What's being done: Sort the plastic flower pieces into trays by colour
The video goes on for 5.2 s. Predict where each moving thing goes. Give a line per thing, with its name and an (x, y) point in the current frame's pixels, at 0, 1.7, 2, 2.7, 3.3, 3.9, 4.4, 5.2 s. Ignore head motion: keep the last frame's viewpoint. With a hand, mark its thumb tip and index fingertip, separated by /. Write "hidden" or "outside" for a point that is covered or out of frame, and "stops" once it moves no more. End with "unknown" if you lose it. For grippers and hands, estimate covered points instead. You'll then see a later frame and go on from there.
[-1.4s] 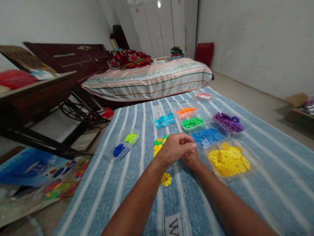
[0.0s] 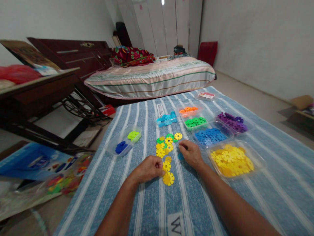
small dark yellow flower piece: (166, 178) (190, 163) hidden hidden hidden hidden hidden hidden
yellow flower piece: (166, 167) (166, 167) (166, 167) (166, 167) (166, 167) (183, 155) hidden hidden
left hand: (164, 174)/(160, 172) (190, 167)/(186, 167) (194, 146)/(193, 145) (165, 167)/(164, 166) (166, 166)/(163, 166) (183, 154)/(180, 155) unknown

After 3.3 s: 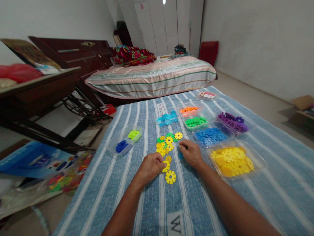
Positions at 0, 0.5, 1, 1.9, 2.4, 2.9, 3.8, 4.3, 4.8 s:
yellow flower piece: (166, 167) (183, 154) hidden hidden hidden hidden hidden hidden hidden
bunch of yellow and green flower pieces: (164, 146) (164, 146) (164, 146) (164, 146) (164, 146) (164, 146) (172, 140) (168, 160) (168, 166)
left hand: (167, 165)/(163, 165) (183, 153)/(180, 154) unknown

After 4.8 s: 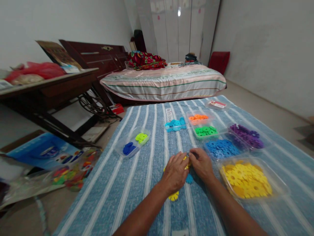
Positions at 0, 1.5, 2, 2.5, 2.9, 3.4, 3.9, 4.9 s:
yellow flower piece: hidden (185, 160) (186, 164) (244, 180) hidden hidden hidden hidden
yellow flower piece: (176, 152) (176, 152) (176, 152) (176, 152) (176, 152) (177, 159) (190, 160) hidden
left hand: (186, 171)/(190, 159) (169, 159)/(172, 154) (169, 159)/(173, 154) (169, 159)/(173, 155) (169, 160)/(174, 155) (170, 159)/(174, 153) (169, 159)/(172, 153) (162, 155)/(164, 153)
right hand: (191, 154)/(189, 153) (189, 157)/(188, 156) (189, 163)/(189, 162) (229, 173)/(230, 173) (202, 178)/(200, 178) (183, 162)/(178, 154) (192, 161)/(191, 162) (191, 179)/(189, 181)

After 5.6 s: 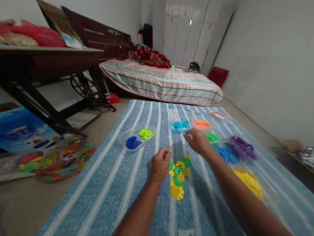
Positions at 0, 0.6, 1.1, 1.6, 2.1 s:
small dark yellow flower piece: (180, 177) (181, 178) (192, 179) (232, 190) hidden
right hand: (185, 135)/(185, 135) (182, 182)/(180, 177) (195, 180)/(195, 182) (222, 183)/(221, 179) (180, 184)/(180, 180)

